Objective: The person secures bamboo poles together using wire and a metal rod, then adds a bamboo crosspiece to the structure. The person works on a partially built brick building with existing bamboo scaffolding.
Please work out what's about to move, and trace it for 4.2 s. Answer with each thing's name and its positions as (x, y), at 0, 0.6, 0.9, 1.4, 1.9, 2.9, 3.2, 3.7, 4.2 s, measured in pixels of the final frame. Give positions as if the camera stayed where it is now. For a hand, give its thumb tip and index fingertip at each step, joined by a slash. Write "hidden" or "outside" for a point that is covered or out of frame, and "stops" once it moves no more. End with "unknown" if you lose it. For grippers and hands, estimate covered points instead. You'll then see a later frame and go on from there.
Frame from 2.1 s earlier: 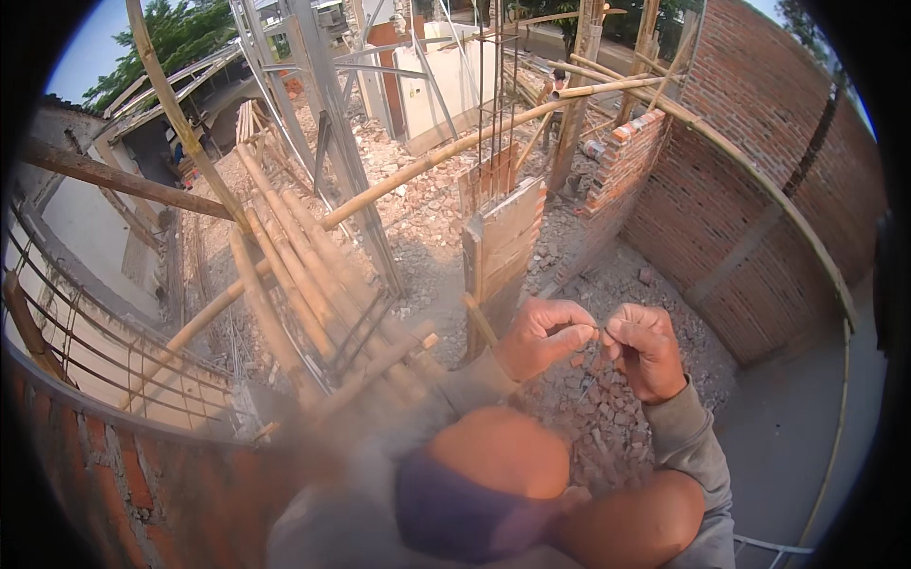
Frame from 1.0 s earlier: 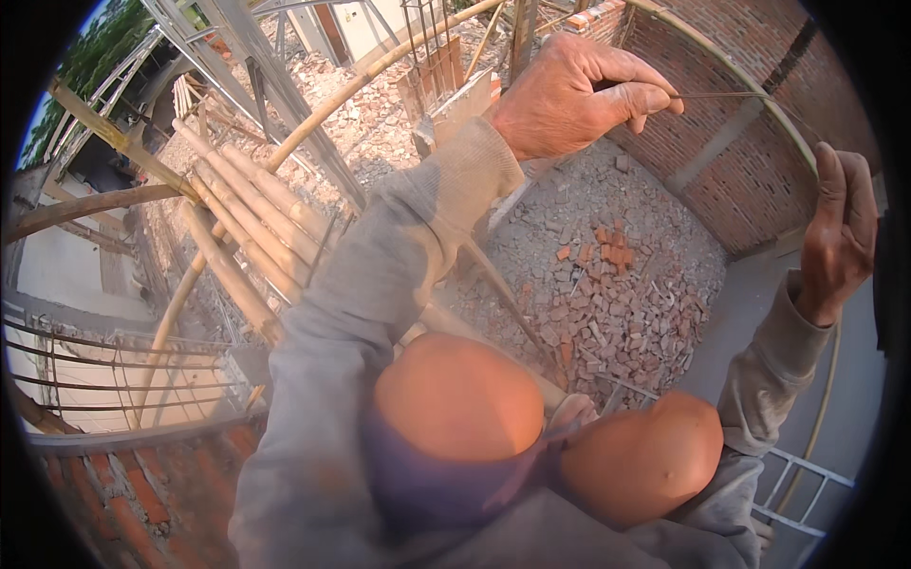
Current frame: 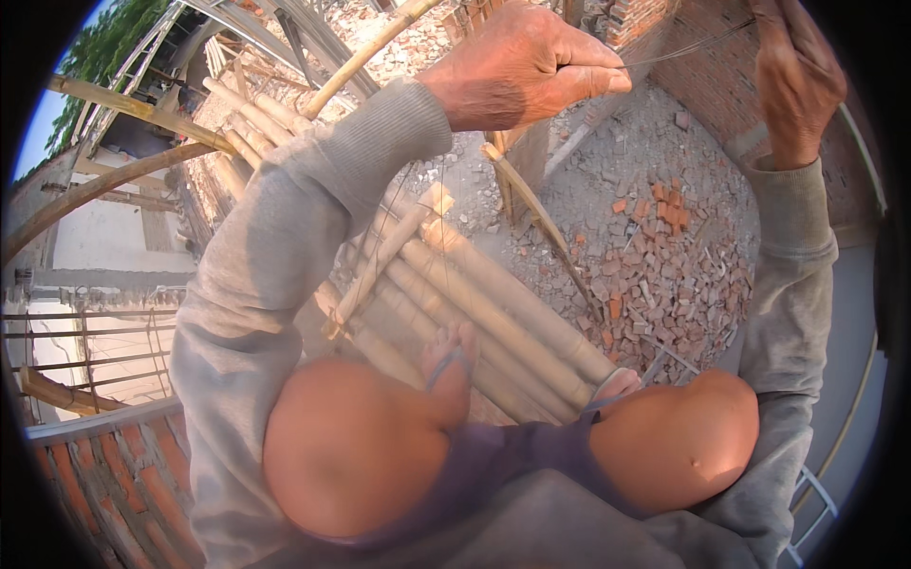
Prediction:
thin tie wire: (686, 50) (540, 58) (498, 75) (493, 136) (581, 68) (574, 145) (566, 156) (516, 185) (549, 166)
left hand: (594, 84)/(601, 68) (468, 117)/(479, 105) (433, 87)/(441, 66) (463, 162)/(465, 147) (432, 259)/(418, 228) (311, 203)/(309, 198) (334, 213)/(324, 222) (506, 198)/(519, 166) (549, 179)/(564, 171)

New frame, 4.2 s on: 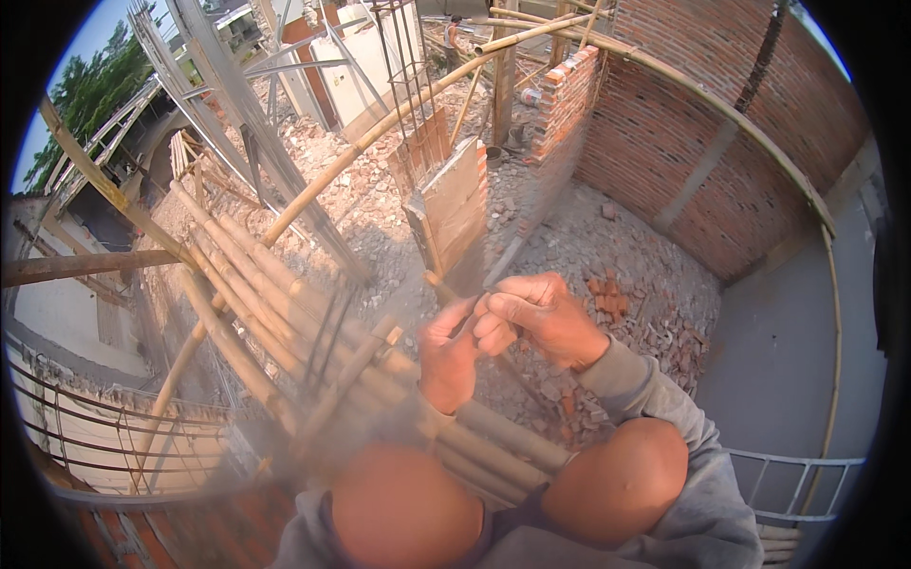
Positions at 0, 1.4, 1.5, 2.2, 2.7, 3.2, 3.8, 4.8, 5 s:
thin tie wire: (481, 300) (526, 362) (516, 350) (381, 286) (369, 366) (393, 336) (425, 295) (512, 233) (513, 226)
small coil of wire: hidden hidden hidden hidden (205, 317) (241, 279) (283, 289) stops
left hand: (482, 310)/(494, 300) (524, 409)/(531, 395) (497, 412)/(501, 390) (314, 352)/(329, 344) (236, 367)/(238, 359) (254, 331)/(255, 326) (280, 343)/(275, 330) (353, 259)/(366, 247) (427, 255)/(437, 229)
right hand: (494, 298)/(482, 314) (547, 271)/(551, 314) (533, 265)/(549, 308) (387, 256)/(393, 284) (372, 376)/(378, 369) (338, 368)/(353, 358) (424, 284)/(425, 292) (529, 231)/(531, 236) (524, 232)/(527, 229)

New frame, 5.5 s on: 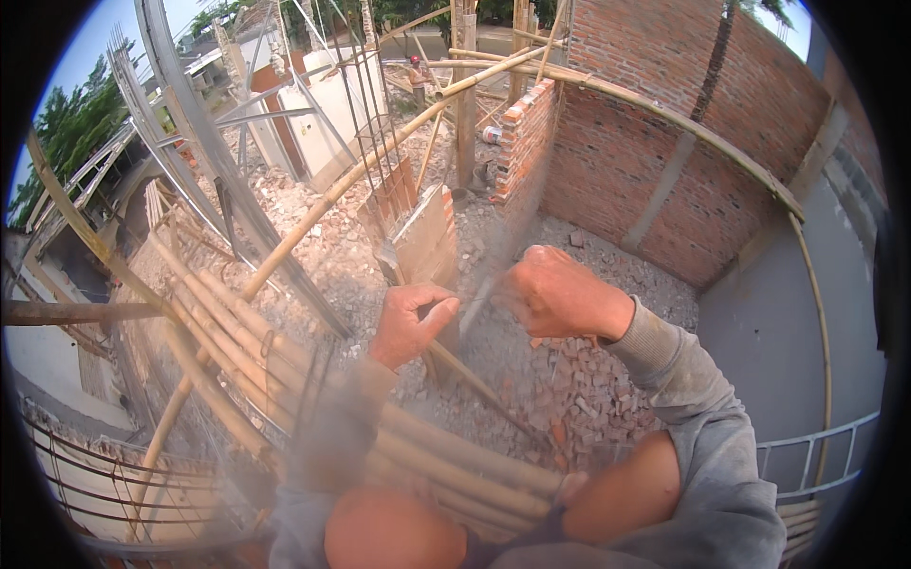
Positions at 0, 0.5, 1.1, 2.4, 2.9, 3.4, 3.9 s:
thin tie wire: (481, 292) (483, 305) (490, 327) (460, 317) (464, 314) (459, 314) (453, 292)
left hand: (447, 301)/(444, 304) (479, 330)/(484, 327) (487, 336)/(491, 341) (447, 331)/(453, 326) (450, 332)/(459, 324) (438, 327)/(448, 318) (416, 310)/(425, 308)
right hand: (514, 297)/(512, 293) (488, 288)/(493, 282) (522, 207)/(474, 242) (475, 322)/(470, 318) (471, 311)/(465, 307) (472, 329)/(481, 322) (478, 287)/(478, 265)

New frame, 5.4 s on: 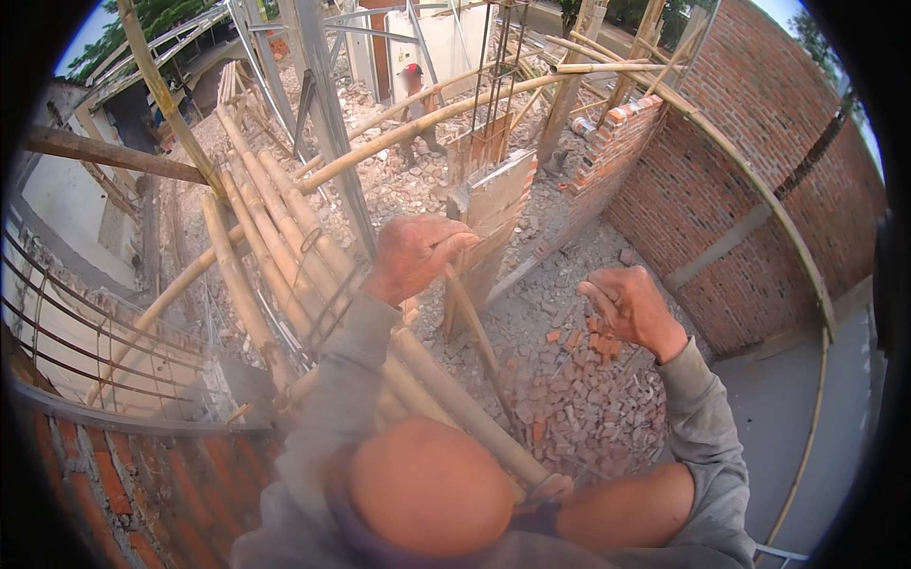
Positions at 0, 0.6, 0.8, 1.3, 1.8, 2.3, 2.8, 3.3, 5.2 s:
thin tie wire: (527, 260) (520, 236) (582, 194) (435, 316) (424, 369) (441, 444) (434, 445) (372, 389) (358, 399)
left hand: (470, 242)/(467, 239) (461, 219)/(461, 216) (485, 266)/(487, 269) (378, 296)/(376, 293) (350, 323)/(351, 313) (420, 425)/(422, 414) (413, 426)/(414, 421) (362, 362)/(375, 351) (386, 324)/(382, 326)
right hand: (587, 296)/(580, 283) (606, 274)/(601, 310) (680, 184)/(635, 152) (520, 351)/(533, 352) (499, 422)/(502, 439) (467, 464)/(463, 475) (444, 452)/(446, 468) (381, 405)/(373, 413) (364, 397)/(357, 393)

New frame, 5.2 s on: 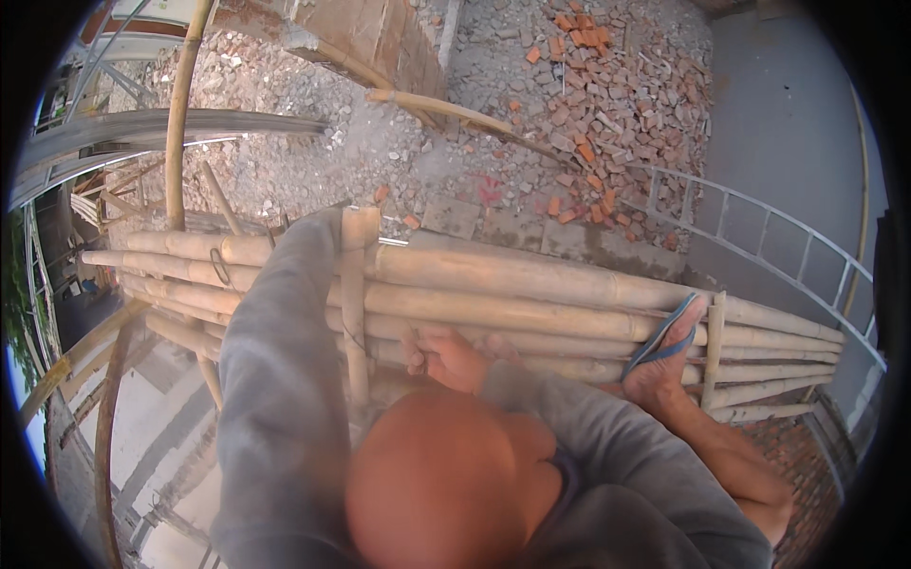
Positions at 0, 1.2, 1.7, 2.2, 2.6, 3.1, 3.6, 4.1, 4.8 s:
thin tie wire: (410, 330) (415, 324) (413, 317) (410, 321) (403, 287) (375, 258) (375, 258) (374, 256) (344, 234)
left hand: (365, 221)/(364, 222) (383, 215)/(383, 220) (378, 219)/(377, 220) (366, 222)/(362, 225) (346, 217)/(348, 208) (315, 218)/(316, 207) (370, 253)/(369, 251) (359, 230)/(351, 213) (342, 221)/(344, 212)
right hand: (413, 341)/(403, 342) (419, 333)/(413, 333) (417, 332)/(410, 335) (416, 330)/(409, 334) (419, 326)/(420, 324) (399, 307)/(403, 301) (405, 275)/(409, 267) (419, 283)/(424, 272) (347, 231)/(359, 222)

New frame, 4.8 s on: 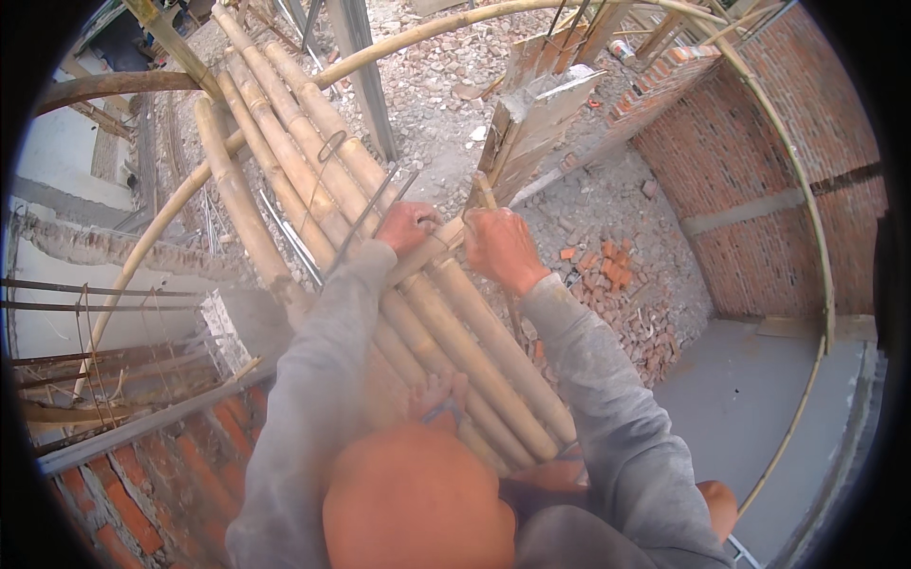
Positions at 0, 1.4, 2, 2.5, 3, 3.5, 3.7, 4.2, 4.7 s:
thin tie wire: (448, 230) (442, 222) (441, 234) (446, 230) (435, 239) stops
long-handled metal pincers: (370, 220) (370, 220) (370, 220) (370, 220) (381, 206) (388, 196) (398, 254) (493, 213) (461, 208)
left hand: (429, 224)/(436, 221) (430, 254)/(431, 199) (439, 239)/(434, 227) (440, 238)/(436, 235) (399, 235)/(388, 207) (366, 234)/(370, 192) (432, 279)/(458, 242) (425, 274)/(439, 220) (428, 280)/(438, 236)
right hand: (469, 229)/(478, 233) (465, 207)/(468, 202) (484, 243)/(486, 245) (463, 224)/(467, 222) (497, 216)/(506, 209) (483, 234)/(472, 200) (485, 246)/(457, 217) (584, 233)/(557, 208) (533, 201)/(492, 178)

